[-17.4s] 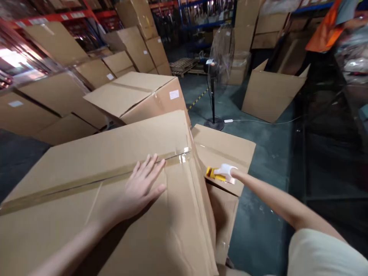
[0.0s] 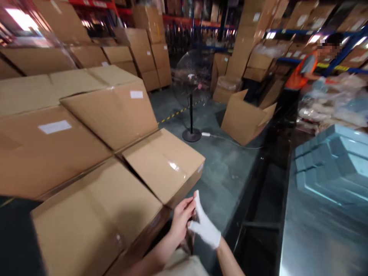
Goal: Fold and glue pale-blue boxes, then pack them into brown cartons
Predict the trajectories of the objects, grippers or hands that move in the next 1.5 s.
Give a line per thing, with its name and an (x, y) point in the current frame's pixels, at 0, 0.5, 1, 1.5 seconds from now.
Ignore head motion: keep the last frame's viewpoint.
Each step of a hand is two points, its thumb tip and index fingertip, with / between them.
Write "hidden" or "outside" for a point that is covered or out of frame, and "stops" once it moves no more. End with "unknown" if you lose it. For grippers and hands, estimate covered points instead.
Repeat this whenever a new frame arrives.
left hand: (196, 201)/(198, 199) (225, 152)/(223, 153) (236, 128)/(237, 129) (222, 113)/(222, 116)
right hand: (187, 223)/(193, 194) (231, 149)/(221, 150) (245, 121)/(238, 126) (236, 105)/(237, 110)

